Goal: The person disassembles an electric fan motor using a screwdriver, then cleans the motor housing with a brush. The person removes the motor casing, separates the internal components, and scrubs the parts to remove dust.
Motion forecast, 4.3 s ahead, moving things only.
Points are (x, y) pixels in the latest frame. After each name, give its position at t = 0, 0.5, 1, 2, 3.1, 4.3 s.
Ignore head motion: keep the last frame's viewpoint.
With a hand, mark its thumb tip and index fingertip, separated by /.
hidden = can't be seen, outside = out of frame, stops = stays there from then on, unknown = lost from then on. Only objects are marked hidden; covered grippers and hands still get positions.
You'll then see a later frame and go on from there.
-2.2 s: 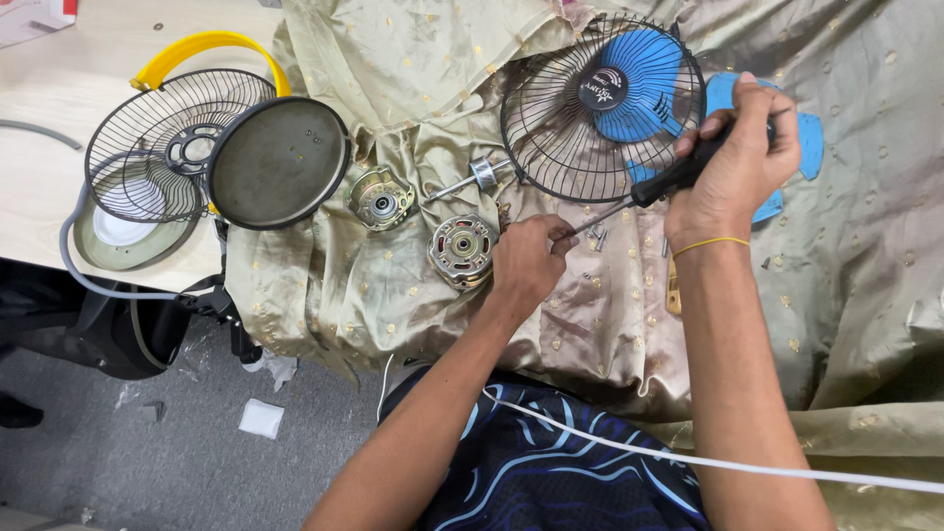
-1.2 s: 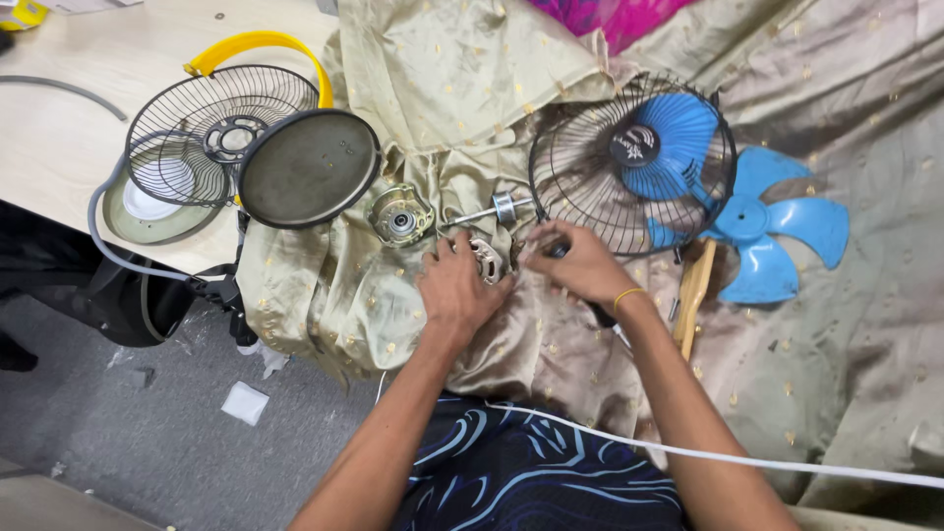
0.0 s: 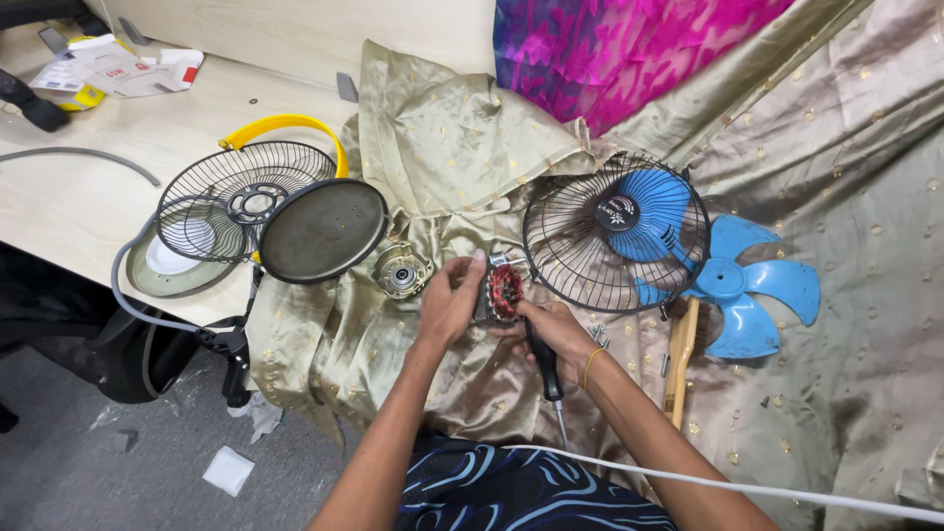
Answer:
black-handled screwdriver: (549, 376) (527, 387) (522, 378) (504, 305) stops
motor stator with red windings: (499, 291) (490, 291) (416, 321) (433, 312) (423, 297) (453, 284)
wooden brush: (680, 358) (680, 358) (680, 358) (680, 358) (682, 348) (475, 264)
left hand: (479, 255)/(468, 260) (472, 240)/(478, 253) (387, 295)/(405, 299) (458, 345)/(430, 291) (443, 292)/(414, 277) (433, 250)/(447, 254)
right hand: (517, 302)/(504, 316) (502, 295)/(496, 313) (525, 274)/(505, 297) (564, 346)/(567, 332) (676, 351)/(664, 358) (484, 286)/(487, 262)

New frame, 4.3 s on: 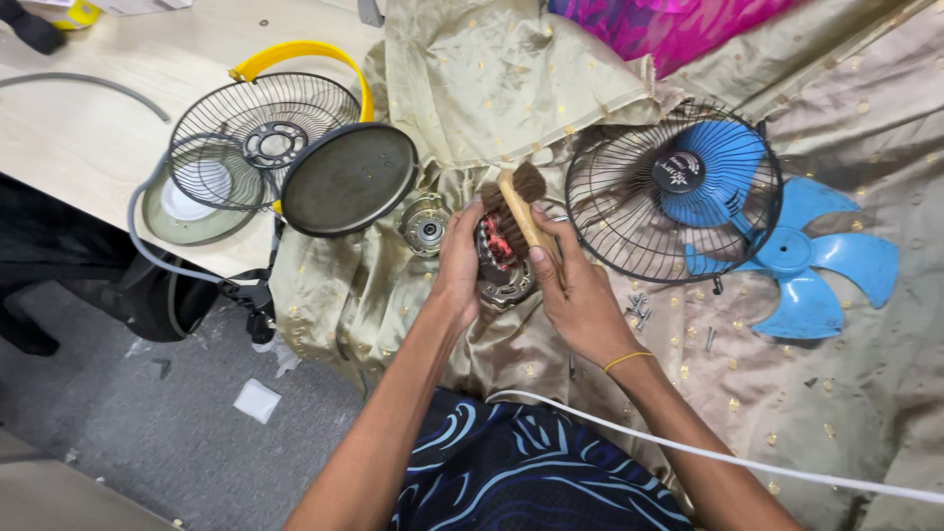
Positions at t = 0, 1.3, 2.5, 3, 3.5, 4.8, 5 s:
motor stator with red windings: (497, 243) (468, 288) stops
wooden brush: (525, 224) (534, 272) (506, 299) (479, 277) (474, 267) (472, 266) (482, 279)
left hand: (475, 203)/(490, 207) (491, 320)/(444, 270) (491, 321)/(445, 269) (491, 319)/(451, 268) (487, 320)/(452, 264) (489, 324)/(458, 273) (490, 328)/(458, 274)
right hand: (537, 253)/(539, 222) (538, 302)/(540, 242) (523, 336)/(508, 261) (502, 314)/(482, 241) (490, 301)/(475, 228) (492, 302)/(471, 230) (504, 312)/(484, 242)

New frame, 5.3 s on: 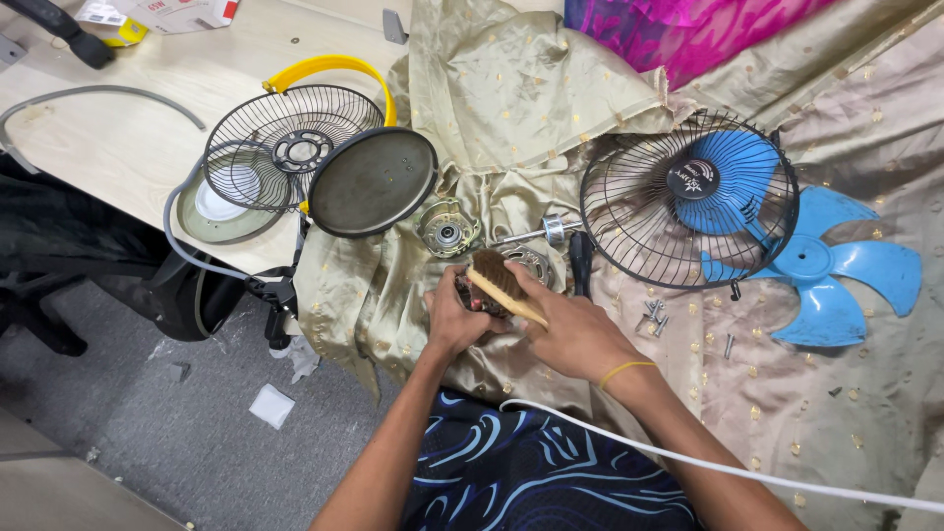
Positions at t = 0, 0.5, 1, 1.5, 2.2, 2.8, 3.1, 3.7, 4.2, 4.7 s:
wooden brush: (506, 292) (502, 285) (509, 275) (522, 295) (513, 288) (529, 280) (523, 280) (504, 268) (501, 267) (513, 281)
left hand: (506, 326)/(471, 272) (519, 302)/(477, 270) (493, 308)/(434, 235) (502, 300)/(475, 251) (498, 304)/(451, 260) (488, 316)/(467, 269) (490, 316)/(467, 278) (501, 318)/(466, 268) (501, 317)/(459, 264) (496, 309)/(458, 263)
right hand: (533, 332)/(513, 258) (523, 320)/(508, 253) (521, 306)/(513, 239) (528, 326)/(533, 266) (526, 317)/(528, 262) (535, 302)/(535, 253) (526, 301)/(522, 251) (506, 286)/(509, 241) (505, 286)/(510, 240) (518, 299)/(526, 255)

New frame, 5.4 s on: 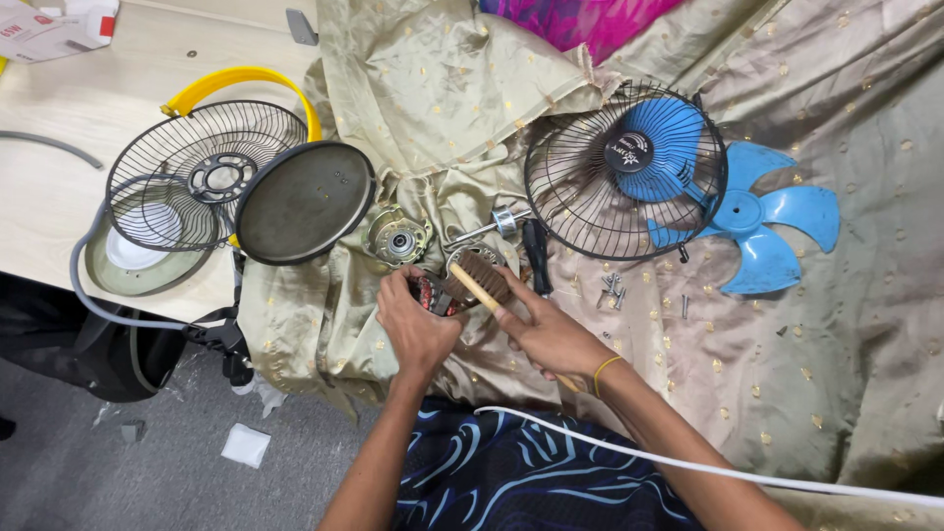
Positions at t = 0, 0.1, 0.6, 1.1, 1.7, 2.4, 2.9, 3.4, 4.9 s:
motor stator with red windings: (437, 294) (437, 293) (434, 300) (435, 301) (437, 298) (436, 299) (433, 301) (444, 308) (418, 310)
wooden brush: (490, 296) (484, 287) (493, 305) (481, 293) (469, 283) (464, 293) (443, 275) (459, 282) (448, 325)
left hand: (463, 309)/(415, 274) (462, 312)/(418, 274) (459, 317)/(422, 281) (459, 320)/(422, 283) (461, 316)/(421, 279) (463, 312)/(422, 279) (454, 318)/(414, 282) (463, 322)/(424, 277) (455, 308)/(391, 268)
right hand: (501, 314)/(504, 266) (489, 305)/(491, 259) (498, 322)/(500, 275) (484, 314)/(485, 262) (476, 305)/(474, 252) (487, 327)/(475, 261) (459, 295)/(454, 245) (475, 305)/(467, 249) (479, 358)/(444, 299)

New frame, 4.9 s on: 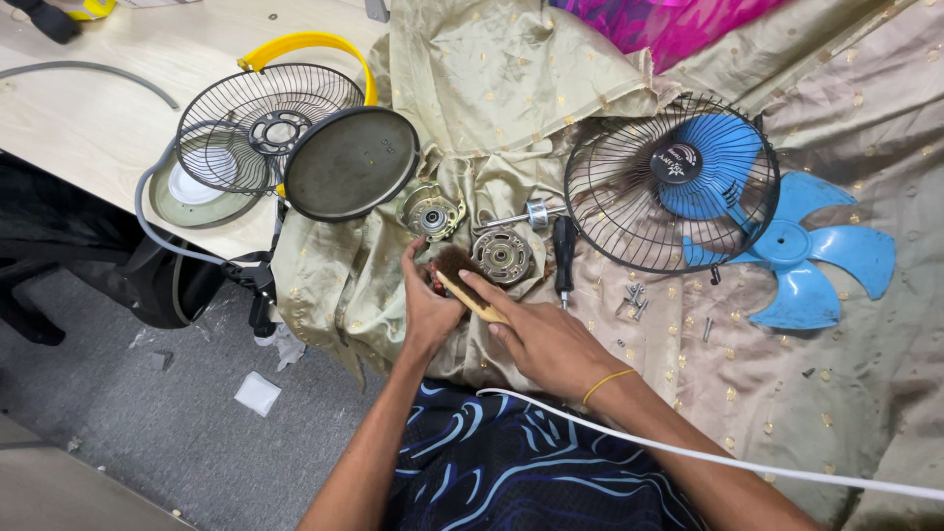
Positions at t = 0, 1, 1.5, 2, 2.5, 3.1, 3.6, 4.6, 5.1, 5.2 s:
wooden brush: (470, 292) (487, 260) (453, 302) (471, 289) (482, 278) (465, 292) (479, 272) (474, 275) (463, 277) (471, 267)
left hand: (479, 284)/(424, 236) (472, 306)/(419, 224) (481, 309)/(446, 236) (478, 309)/(450, 245) (475, 303)/(449, 245) (481, 301)/(453, 244) (472, 288)/(459, 232) (485, 296)/(450, 226) (486, 282)/(450, 235) (481, 285)/(450, 241)
right hand: (495, 329)/(471, 267) (506, 303)/(484, 246) (487, 331)/(453, 274) (502, 330)/(467, 272) (505, 315)/(479, 255) (491, 326)/(458, 268) (495, 308)/(478, 244) (498, 304)/(477, 241) (492, 307)/(459, 249) (501, 294)/(468, 237)

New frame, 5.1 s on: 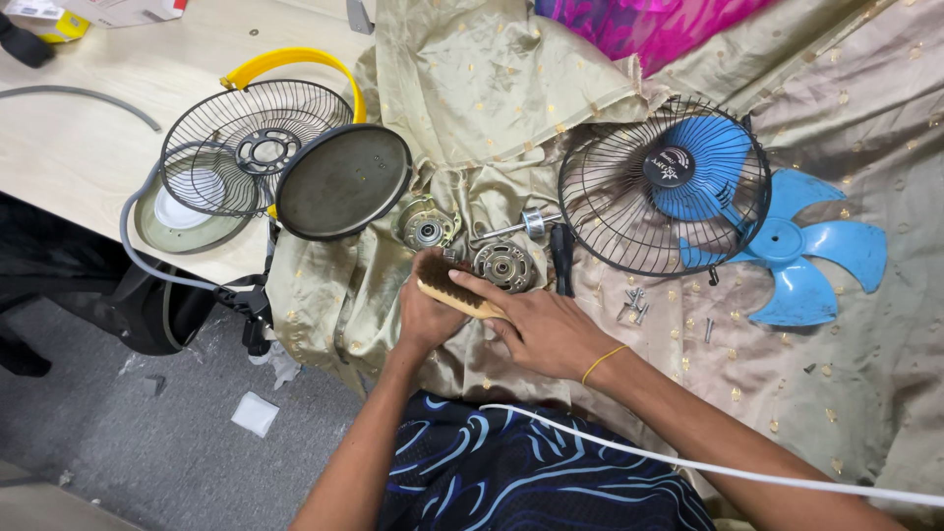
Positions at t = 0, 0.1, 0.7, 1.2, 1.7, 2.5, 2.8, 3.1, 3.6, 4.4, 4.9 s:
motor stator with red windings: (444, 285) (448, 284) (453, 280) (453, 277) (448, 278) (451, 276) (454, 277) (467, 293) (458, 277) (452, 306) (465, 292)
wooden brush: (462, 292) (469, 281) (478, 262) (473, 261) (454, 290) (467, 267) (475, 274) (497, 276) (488, 272) (463, 290) (489, 262)
left hand: (483, 293)/(445, 248) (479, 296)/(445, 253) (475, 302)/(441, 246) (475, 301)/(444, 247) (478, 301)/(456, 266) (486, 286)/(448, 249) (487, 303)/(471, 262) (475, 315)/(458, 237) (488, 303)/(446, 229) (483, 310)/(430, 264) (483, 301)/(450, 285)
right hand: (492, 321)/(456, 264) (501, 307)/(464, 252) (505, 294)/(473, 236) (494, 298)/(466, 240) (487, 318)/(450, 264) (485, 308)/(466, 257) (493, 314)/(476, 251) (513, 312)/(504, 247) (511, 310)/(495, 245) (488, 327)/(470, 275) (505, 304)/(492, 252)

